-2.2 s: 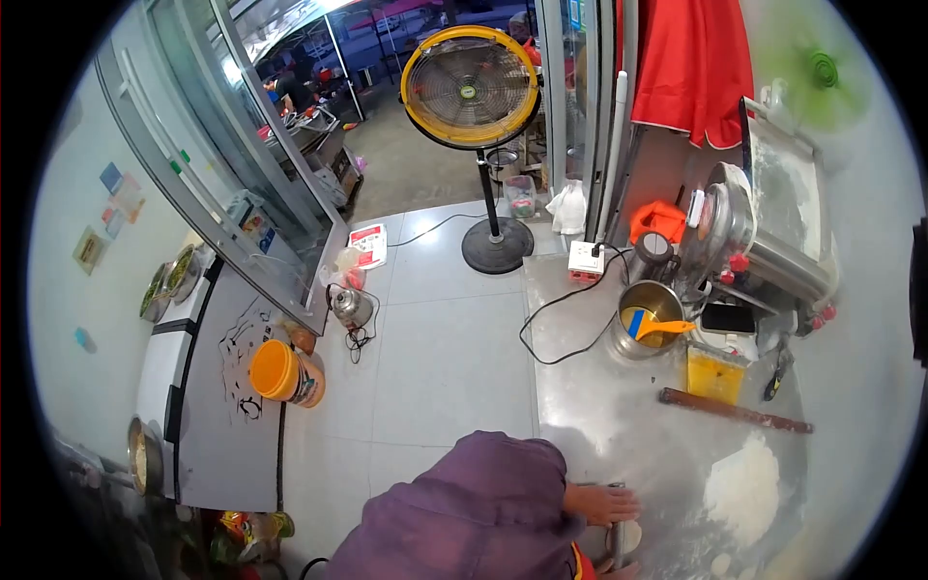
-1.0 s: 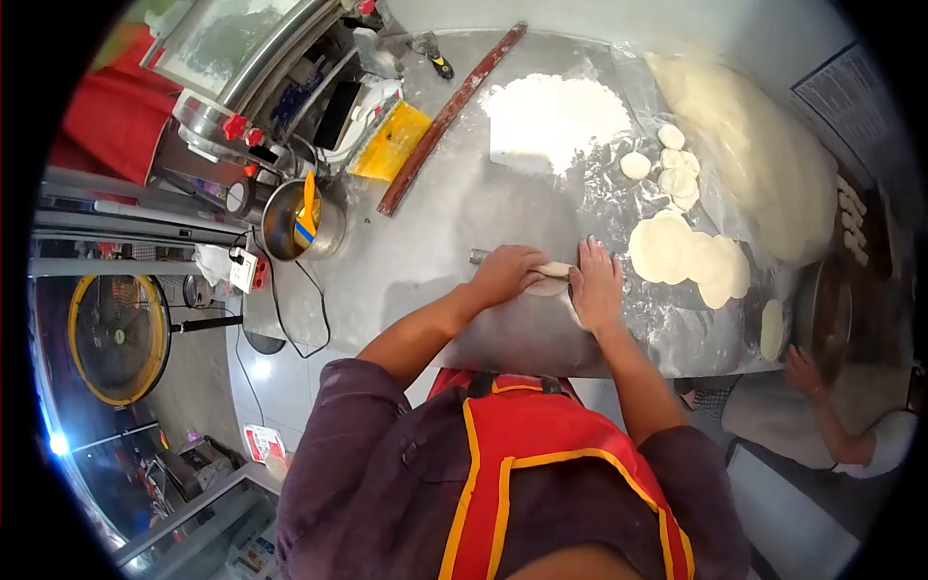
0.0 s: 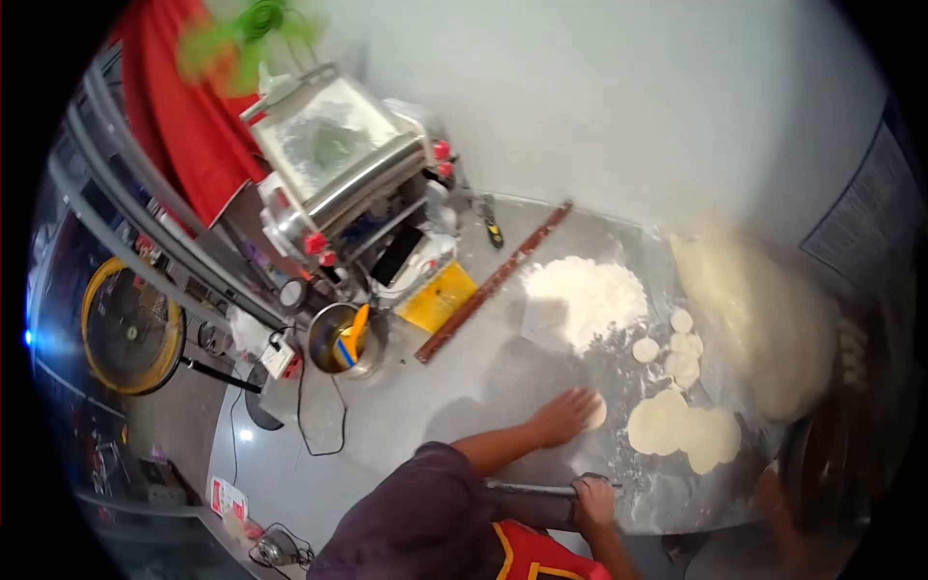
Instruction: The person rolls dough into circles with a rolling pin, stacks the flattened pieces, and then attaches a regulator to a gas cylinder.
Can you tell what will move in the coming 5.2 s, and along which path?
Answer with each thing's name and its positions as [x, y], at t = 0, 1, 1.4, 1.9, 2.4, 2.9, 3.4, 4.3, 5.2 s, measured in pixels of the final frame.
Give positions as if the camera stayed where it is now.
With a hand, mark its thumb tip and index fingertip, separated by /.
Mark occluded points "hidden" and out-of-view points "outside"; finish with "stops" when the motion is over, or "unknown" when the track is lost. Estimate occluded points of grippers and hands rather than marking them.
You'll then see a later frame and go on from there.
metal rolling pin: [551, 490] [534, 436] [536, 454] [527, 447] [522, 442] [524, 438] [535, 445] [552, 485] [546, 488]
round dough piece: [593, 410] [544, 450] [537, 434] [541, 435] [544, 442] [539, 445] [496, 459] [639, 420] [639, 420]
round dough piece: [645, 349] [645, 349] [645, 349] [645, 349] [645, 349] [645, 349] [645, 349] [604, 387] [551, 411]
left hand: [584, 422]/[596, 401] [549, 429]/[541, 430] [527, 432]/[519, 426] [527, 431]/[521, 429] [524, 428]/[519, 428] [525, 428]/[515, 430] [512, 437]/[503, 433] [607, 393]/[618, 383] [565, 423]/[576, 401]
right hand: [573, 501]/[575, 485] [554, 398]/[569, 379] [541, 410]/[556, 390] [537, 403]/[550, 383] [532, 403]/[544, 381] [526, 406]/[530, 393] [520, 409]/[533, 385] [530, 499]/[539, 475] [533, 501]/[542, 480]

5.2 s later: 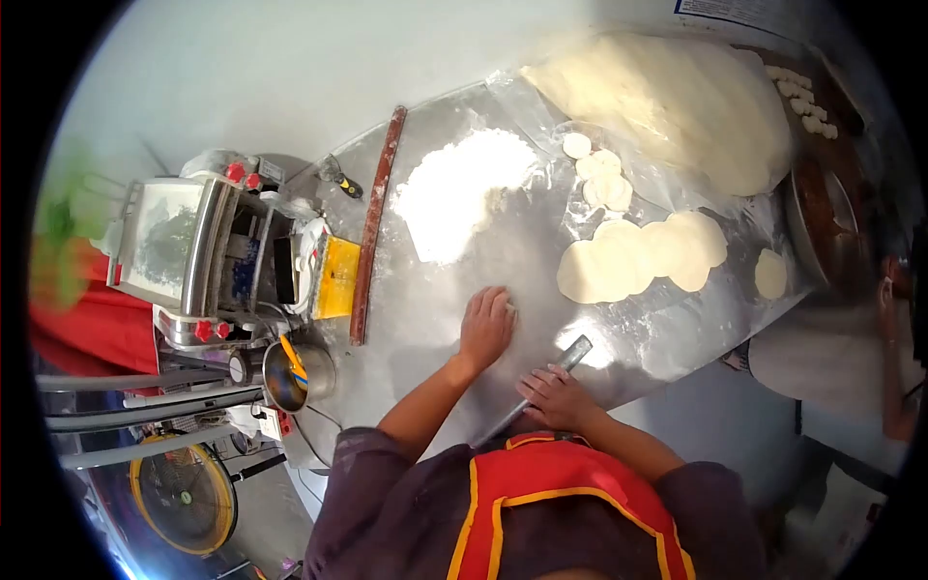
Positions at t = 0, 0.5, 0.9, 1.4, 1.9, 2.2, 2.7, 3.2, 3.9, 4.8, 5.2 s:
metal rolling pin: [534, 393] [531, 395] [511, 378] [486, 306] [505, 369] [533, 391] [524, 362] [514, 374] [509, 386] [519, 401] [515, 393]
round dough piece: [506, 307] [503, 319] [500, 327] [500, 327] [500, 327] [508, 335] [509, 341] [505, 351] [500, 370] [474, 384] [474, 388]
left hand: [511, 319]/[508, 292] [541, 296]/[530, 263] [485, 380]/[471, 355] [446, 280]/[425, 255] [483, 378]/[462, 353] [489, 343]/[477, 330] [490, 341]/[484, 335] [483, 347]/[479, 344] [473, 369]/[471, 367] [446, 368]/[446, 366] [478, 371]/[476, 363]
right hand: [528, 412]/[523, 388] [530, 409]/[520, 384] [537, 383]/[531, 364] [489, 265]/[497, 233] [540, 362]/[533, 348] [564, 383]/[554, 366] [504, 344]/[508, 310] [507, 360]/[508, 324] [501, 371]/[498, 337] [517, 395]/[510, 362] [504, 388]/[502, 353]

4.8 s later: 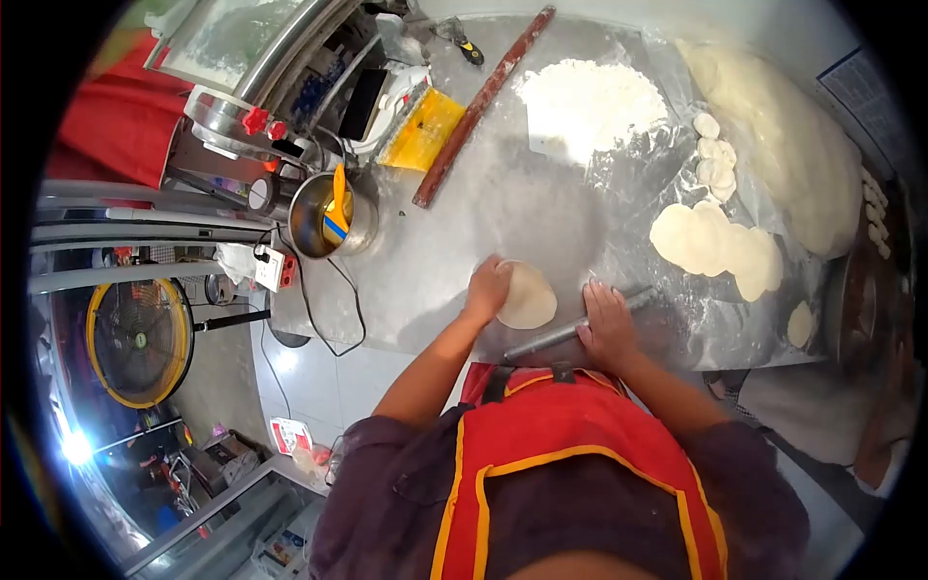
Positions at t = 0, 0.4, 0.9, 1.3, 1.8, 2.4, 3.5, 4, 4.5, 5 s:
metal rolling pin: [579, 328] [580, 318] [612, 317] [604, 323] [596, 335] [591, 327] [585, 215] [568, 285] [576, 281] [571, 276]
round dough piece: [525, 296] [530, 299] [684, 240] stops
round dough piece: hidden hidden [702, 167] [629, 125] [595, 237] hidden [583, 221] [573, 254] [571, 278] [562, 266]
left hand: [511, 266]/[506, 266] [549, 282]/[546, 273] [717, 183]/[710, 158] [627, 143]/[639, 124] [604, 254]/[610, 224] [624, 261]/[625, 216] [576, 167]/[563, 131] [568, 243]/[567, 218] [572, 262]/[571, 249] [559, 250]/[554, 249]
right hand: [578, 321]/[587, 285] [570, 309]/[583, 273] [583, 342]/[586, 310] [583, 341]/[588, 309] [589, 340]/[596, 314] [576, 346]/[583, 307] [622, 189]/[644, 167] [584, 304]/[592, 284] [586, 237]/[608, 220] [575, 230]/[596, 210]

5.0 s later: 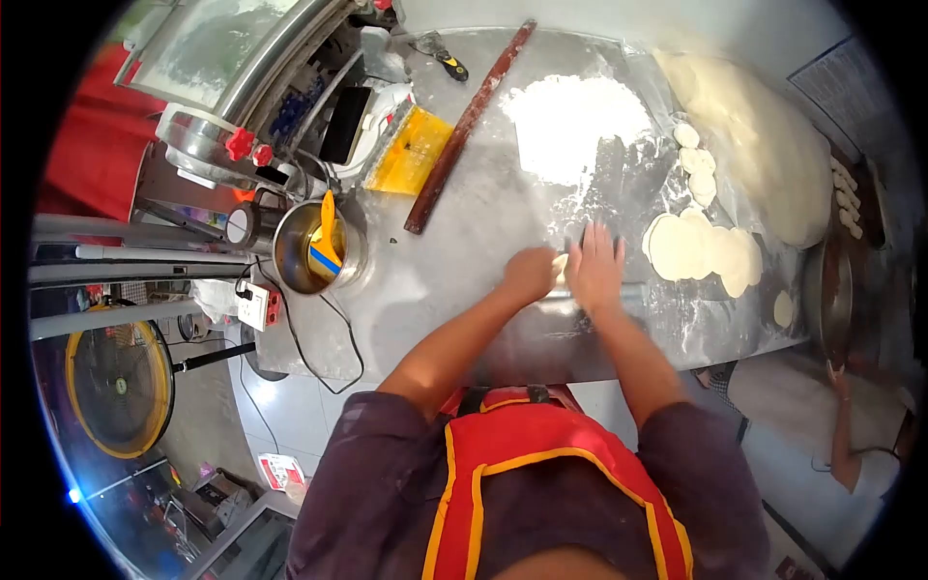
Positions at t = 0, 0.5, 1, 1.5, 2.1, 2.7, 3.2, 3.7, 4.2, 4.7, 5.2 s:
metal rolling pin: [571, 293] [561, 286] [563, 285] [559, 287] [550, 296] [572, 332] [621, 320] [584, 334] [575, 336] [574, 338] [556, 304]
round dough piece: [558, 283] [551, 286] [542, 290] [543, 290] [529, 293] [530, 298] [680, 245] stops
round dough piece: hidden hidden hidden hidden hidden hidden [697, 173] [630, 138] [606, 182] [579, 231] [549, 282]
left hand: [558, 268]/[551, 267] [556, 272]/[545, 267] [548, 270]/[540, 268] [546, 269]/[534, 270] [532, 277]/[523, 273] [547, 279]/[545, 269] [711, 200]/[710, 176] [636, 146]/[638, 137] [585, 243]/[588, 221] [610, 237]/[607, 201] [518, 310]/[514, 276]
right hand: [572, 247]/[592, 226] [563, 241]/[582, 219] [555, 235]/[572, 211] [547, 232]/[562, 206] [537, 261]/[552, 230] [554, 343]/[561, 308] [580, 350]/[584, 327] [565, 354]/[569, 325] [564, 353]/[569, 322] [569, 354]/[569, 326] [577, 316]/[588, 288]

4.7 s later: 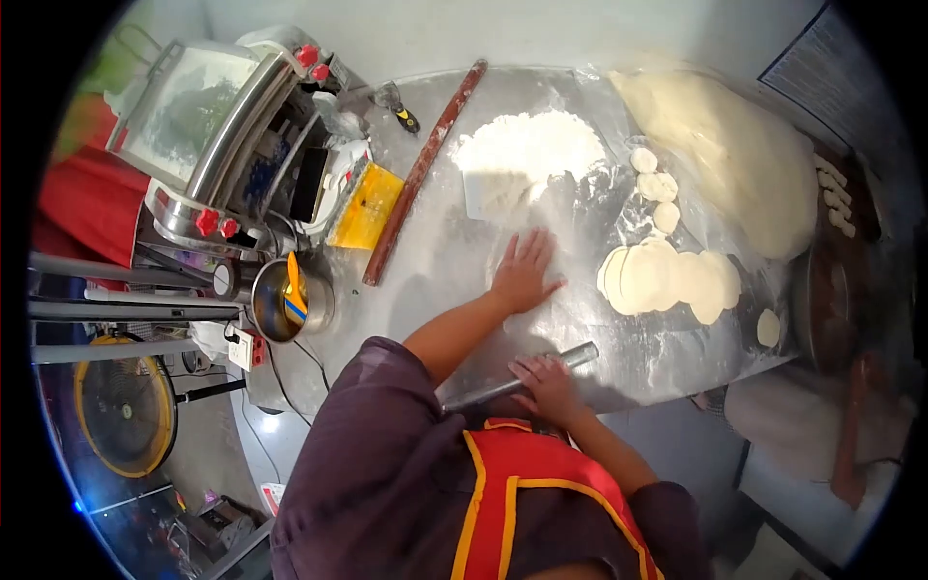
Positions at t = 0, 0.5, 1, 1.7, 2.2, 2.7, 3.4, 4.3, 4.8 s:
metal rolling pin: [522, 380] [502, 348] [508, 265] [525, 372] [514, 334] [511, 336] [502, 340] [498, 360] [496, 359]
round dough piece: [523, 276] [496, 327] [496, 327] [503, 310] [512, 322] [504, 318] [491, 314] [472, 330] [467, 332]
left hand: [558, 278]/[553, 241] [469, 354]/[462, 323] [493, 215]/[476, 181] [490, 298]/[489, 278] [511, 298]/[510, 292] [502, 298]/[499, 292] [483, 307]/[477, 303] [457, 306]/[456, 303] [456, 310]/[453, 306]
right hand: [518, 395]/[516, 369] [525, 359]/[533, 332] [543, 223]/[558, 195] [546, 384]/[546, 361] [521, 299]/[539, 278] [511, 315]/[530, 291] [499, 314]/[516, 288] [500, 352]/[514, 322] [495, 345]/[510, 317]

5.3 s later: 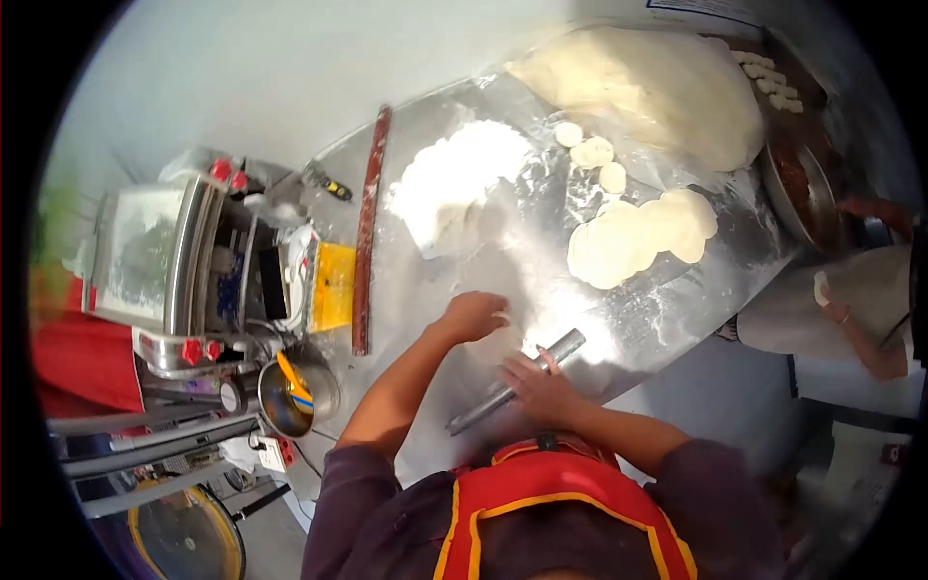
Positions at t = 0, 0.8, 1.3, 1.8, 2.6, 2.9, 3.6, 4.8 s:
metal rolling pin: [516, 383] [535, 370] [512, 378] [505, 373] [493, 364] [475, 322] [485, 347] [484, 331]
round dough piece: [493, 335] [599, 255] stops
round dough piece: [584, 155] [571, 162] [475, 298] [468, 315] [458, 343] stops
left hand: [504, 324]/[502, 313] [570, 170]/[563, 156] [482, 316]/[485, 292] [514, 308]/[497, 274] [464, 385]/[446, 363] [437, 306]/[412, 283] [459, 347]/[439, 324] [467, 327]/[462, 326]

